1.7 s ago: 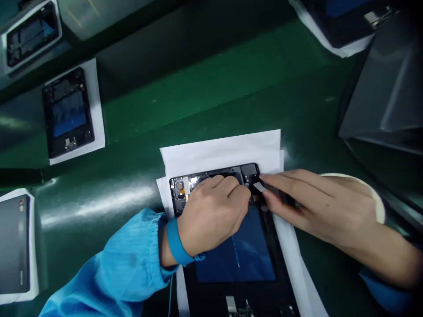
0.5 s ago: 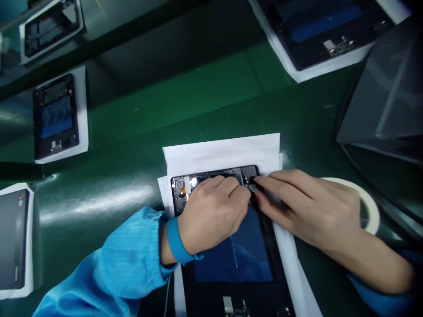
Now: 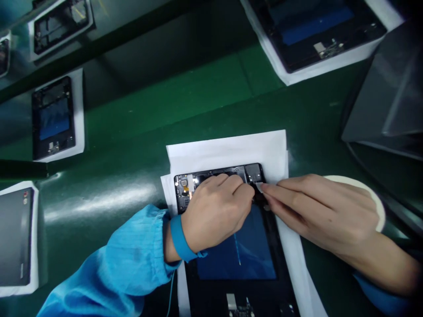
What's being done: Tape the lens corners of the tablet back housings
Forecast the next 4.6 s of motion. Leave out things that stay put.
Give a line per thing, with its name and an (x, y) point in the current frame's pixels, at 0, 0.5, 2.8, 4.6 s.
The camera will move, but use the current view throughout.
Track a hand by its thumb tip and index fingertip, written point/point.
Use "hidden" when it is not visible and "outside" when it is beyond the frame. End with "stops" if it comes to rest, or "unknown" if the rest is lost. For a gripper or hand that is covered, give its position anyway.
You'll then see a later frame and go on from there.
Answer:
black tablet back housing on white sheet: (54, 119) (54, 119) (24, 109) (240, 250)
left hand: (253, 194)/(245, 202) (251, 193)/(245, 202) (72, 119)/(50, 130) (188, 240)/(184, 213)
right hand: (269, 190)/(263, 191) (267, 187)/(261, 190) (265, 193)/(257, 192) (380, 279)/(373, 248)

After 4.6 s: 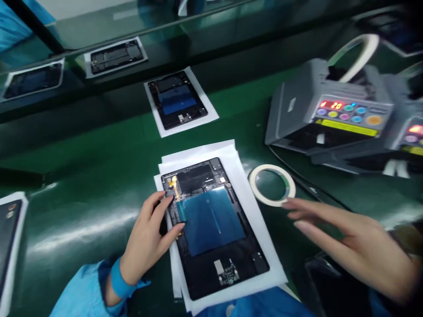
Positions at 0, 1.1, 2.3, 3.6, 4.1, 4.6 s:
strip of white tape: (403, 169) (280, 184) (219, 181) (176, 172) (185, 169) (185, 169)
small piece of white tape: (321, 138) (321, 138) (321, 138) (321, 138) (321, 138) (284, 159)
left hand: (178, 220)/(175, 198) (206, 209)/(202, 199) (182, 198)/(178, 187) (179, 194)/(182, 180) (174, 184)/(186, 172) (227, 188)/(220, 181)
right hand: (294, 218)/(282, 196) (286, 188)/(281, 183) (229, 184)/(218, 174) (185, 178)/(183, 177) (310, 165)/(312, 145) (279, 176)/(271, 170)

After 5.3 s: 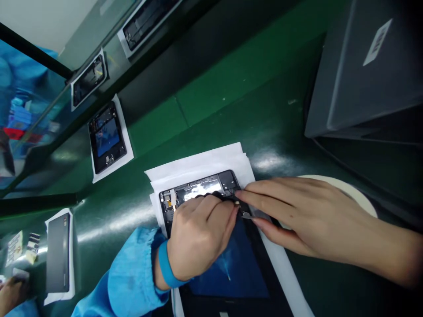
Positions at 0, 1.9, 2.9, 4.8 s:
black tablet back housing on white sheet: (107, 137) (107, 137) (107, 137) (68, 171)
small piece of white tape: (246, 215) hidden (242, 194) (254, 194)
left hand: (235, 207)/(234, 211) (227, 207)/(227, 211) (226, 204)/(227, 211) (85, 176)/(78, 183)

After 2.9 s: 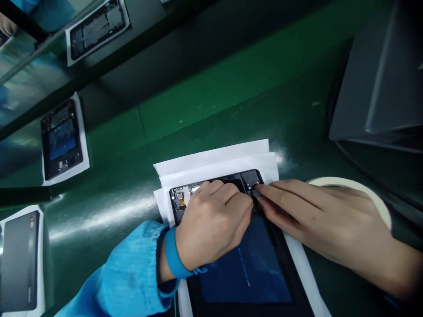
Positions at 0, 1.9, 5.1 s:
black tablet back housing on white sheet: (62, 140) (25, 161) (251, 266)
left hand: (252, 203)/(247, 210) (62, 164)/(51, 173) (171, 307)/(179, 310)

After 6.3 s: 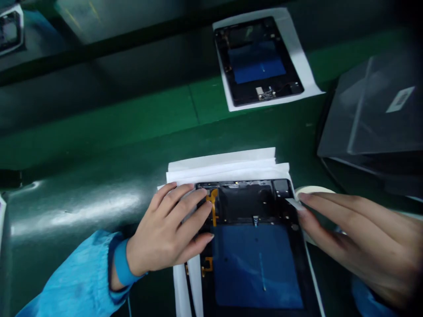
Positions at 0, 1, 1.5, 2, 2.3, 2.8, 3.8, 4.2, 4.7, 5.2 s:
small piece of white tape: (295, 203) (290, 222) (282, 231) (273, 227) (288, 215) (288, 201) (286, 200) (282, 200) stops
strip of white tape: hidden hidden hidden hidden hidden hidden hidden outside outside (299, 245)
thin black pry stick: hidden (316, 210) (308, 224) (300, 238) (320, 230) (315, 214) hidden hidden hidden hidden
left hand: (213, 231)/(210, 206) (289, 209)/(281, 211) (280, 216)/(267, 221) (270, 215)/(258, 213) (274, 210)/(264, 214) (284, 209)/(271, 217) (282, 207)/(270, 215) (278, 200)/(272, 210) (279, 203)/(274, 211) (207, 239)/(203, 204)
right hand: (300, 206)/(296, 201) (299, 220)/(288, 200) (294, 226)/(281, 210) (287, 226)/(270, 216) (303, 218)/(294, 207) (294, 200)/(294, 195) (299, 205)/(285, 204) (341, 227)/(337, 210) unknown

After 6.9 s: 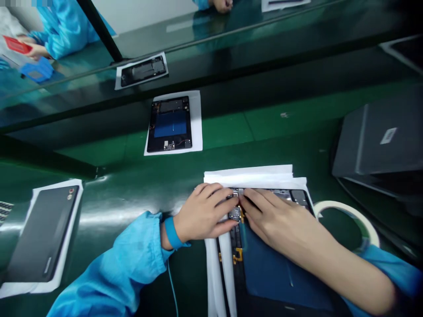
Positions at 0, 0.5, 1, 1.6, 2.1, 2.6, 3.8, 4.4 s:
black tablet back housing on white sheet: (170, 123) (165, 123) (161, 132) (288, 270) (272, 253) (286, 260) (286, 260) hidden
strip of white tape: hidden hidden hidden hidden outside outside (250, 185) hidden
thin black pry stick: hidden hidden hidden outside hidden hidden (270, 200) hidden
left hand: (239, 223)/(237, 201) (166, 157)/(163, 153) (165, 161)/(162, 154) outside outside (272, 248)/(253, 222) (254, 221)/(248, 200) unknown
right hand: (253, 209)/(242, 198) (272, 232)/(252, 221) (267, 236)/(252, 222) outside outside (418, 267)/(406, 255) (258, 193)/(253, 190) unknown

